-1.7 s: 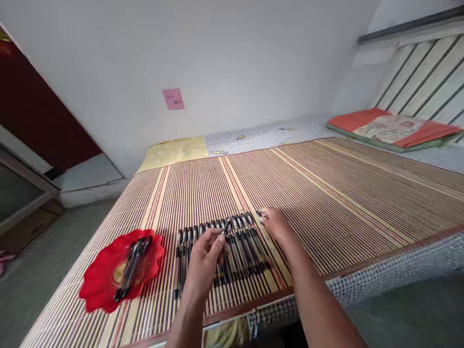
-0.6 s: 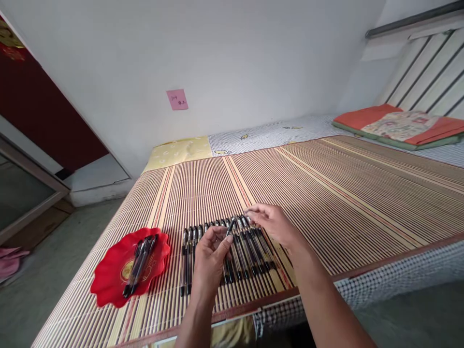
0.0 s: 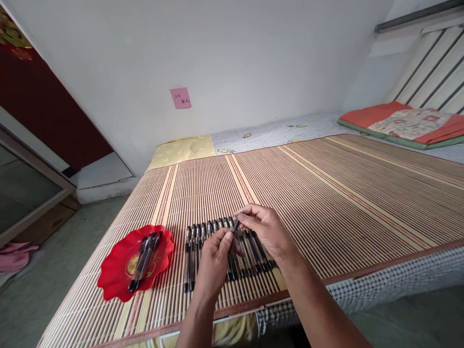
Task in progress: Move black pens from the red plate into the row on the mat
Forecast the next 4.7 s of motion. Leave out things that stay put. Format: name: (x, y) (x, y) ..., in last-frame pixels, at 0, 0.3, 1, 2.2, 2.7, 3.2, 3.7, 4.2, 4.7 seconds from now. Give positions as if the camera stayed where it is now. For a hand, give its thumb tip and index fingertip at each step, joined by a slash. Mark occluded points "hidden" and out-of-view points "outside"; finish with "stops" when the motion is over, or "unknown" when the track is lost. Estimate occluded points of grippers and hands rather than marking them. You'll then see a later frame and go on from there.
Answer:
black gel pen: (231, 238) (230, 238) (237, 243) (240, 237) (262, 241) (276, 244) stops
left hand: (235, 230)/(240, 240) (237, 230)/(235, 239) (241, 234)/(240, 249) (248, 234)/(252, 227) (205, 222)/(209, 220) (207, 224)/(211, 222) stops
right hand: (234, 215)/(234, 217) (233, 220)/(233, 224) (248, 210)/(245, 208) (238, 224)/(238, 224) unknown

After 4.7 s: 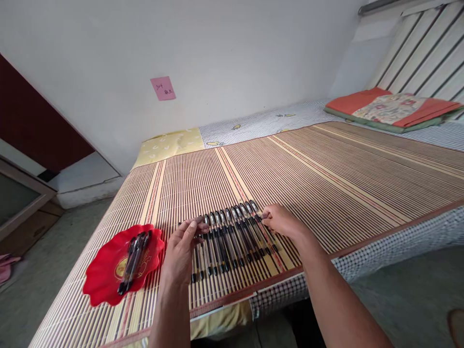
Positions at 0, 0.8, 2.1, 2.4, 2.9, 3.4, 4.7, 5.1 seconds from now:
black gel pen: hidden hidden hidden hidden hidden hidden (136, 240) (225, 229)
clear and black pen cap: hidden hidden hidden hidden hidden hidden (136, 231) (230, 212)
left hand: (198, 220)/(202, 218) (200, 220)/(205, 218) (199, 221)/(204, 218) (200, 220)/(205, 218) (202, 221)/(205, 219) (206, 222)/(207, 224) (143, 245)/(143, 250) (228, 229)/(225, 234)
right hand: (263, 221)/(265, 223) (261, 224)/(265, 223) (265, 223)/(263, 222) (266, 224)/(263, 223) (264, 222)/(263, 223) (264, 216)/(269, 222) (265, 202)/(266, 204) (234, 216)/(231, 215)

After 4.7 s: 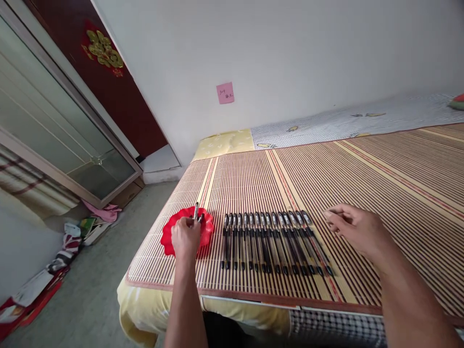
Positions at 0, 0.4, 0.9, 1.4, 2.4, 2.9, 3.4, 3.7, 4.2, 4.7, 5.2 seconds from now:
black gel pen: (196, 215) (277, 227) (272, 231) (267, 227) (270, 227) (270, 228) (273, 228) (274, 230) (276, 231) (277, 238) (280, 236)
clear and black pen cap: (196, 208) (285, 212) (353, 200) (319, 211) (316, 215) (315, 215) (314, 214) hidden hidden hidden hidden
left hand: (200, 220)/(199, 224) (282, 228)/(276, 232) (284, 229)/(274, 236) (275, 224)/(267, 230) (280, 226)/(272, 232) (279, 226)/(271, 232) (282, 227)/(273, 233) (284, 230)/(273, 230) (284, 227)/(279, 234) (283, 225)/(280, 240) (288, 229)/(284, 244)
right hand: (325, 213)/(325, 216) (290, 217)/(285, 216) (342, 201)/(338, 203) (320, 215)/(313, 211) (319, 222)/(311, 211) (319, 221)/(312, 212) (319, 221)/(312, 212) (299, 208)/(294, 206) (283, 214)/(283, 215) (282, 218)/(281, 220) (288, 217)/(283, 216)

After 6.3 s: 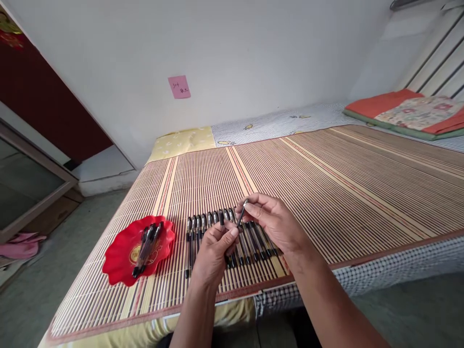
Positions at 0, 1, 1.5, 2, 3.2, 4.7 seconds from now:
black gel pen: (233, 236) (226, 233) (224, 234) (229, 235) (250, 233) (281, 234)
left hand: (239, 226)/(234, 232) (244, 229)/(237, 236) (246, 229)/(237, 236) (243, 225)/(241, 237) (255, 229)/(260, 241) (225, 219)/(229, 219)
right hand: (243, 204)/(239, 206) (253, 207)/(247, 208) (252, 209)/(250, 212) (252, 204)/(243, 203) (246, 215)/(247, 213) (273, 221)/(281, 223)

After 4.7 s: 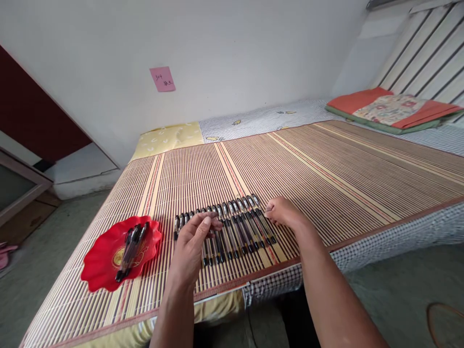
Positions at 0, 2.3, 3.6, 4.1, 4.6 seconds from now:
black gel pen: hidden (137, 229) (218, 229) (222, 228) (224, 230)
clear and black pen cap: hidden (135, 219) (268, 187) (262, 193) (263, 197)
left hand: (211, 216)/(216, 216) (140, 240)/(140, 244) (225, 218)/(219, 226) (226, 219)/(224, 226) (231, 221)/(228, 228)
right hand: (261, 215)/(268, 216) (264, 191)/(265, 193) (267, 186)/(265, 190) (263, 196)/(260, 193) (266, 201)/(260, 194)

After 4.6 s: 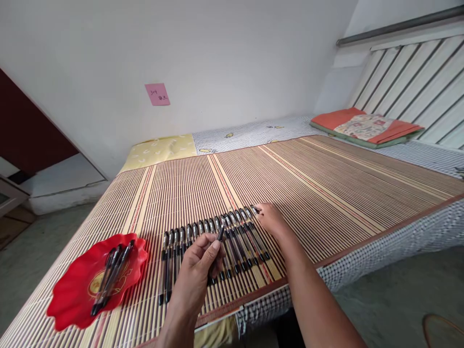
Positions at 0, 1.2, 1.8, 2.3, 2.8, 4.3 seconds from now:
black gel pen: (215, 248) (218, 248) (206, 243) (213, 244) (214, 259) (206, 252)
clear and black pen cap: (256, 210) (255, 210) (247, 213) stops
left hand: (223, 239)/(220, 245) (224, 239)/(221, 243) (214, 240)/(205, 242) (226, 239)/(211, 245) (220, 236)/(220, 251) (218, 246)/(214, 263)
right hand: (260, 214)/(253, 207) (256, 213)/(252, 206) (209, 225)/(211, 226) (215, 223)/(218, 224) (217, 226)/(217, 228) (247, 203)/(244, 198)

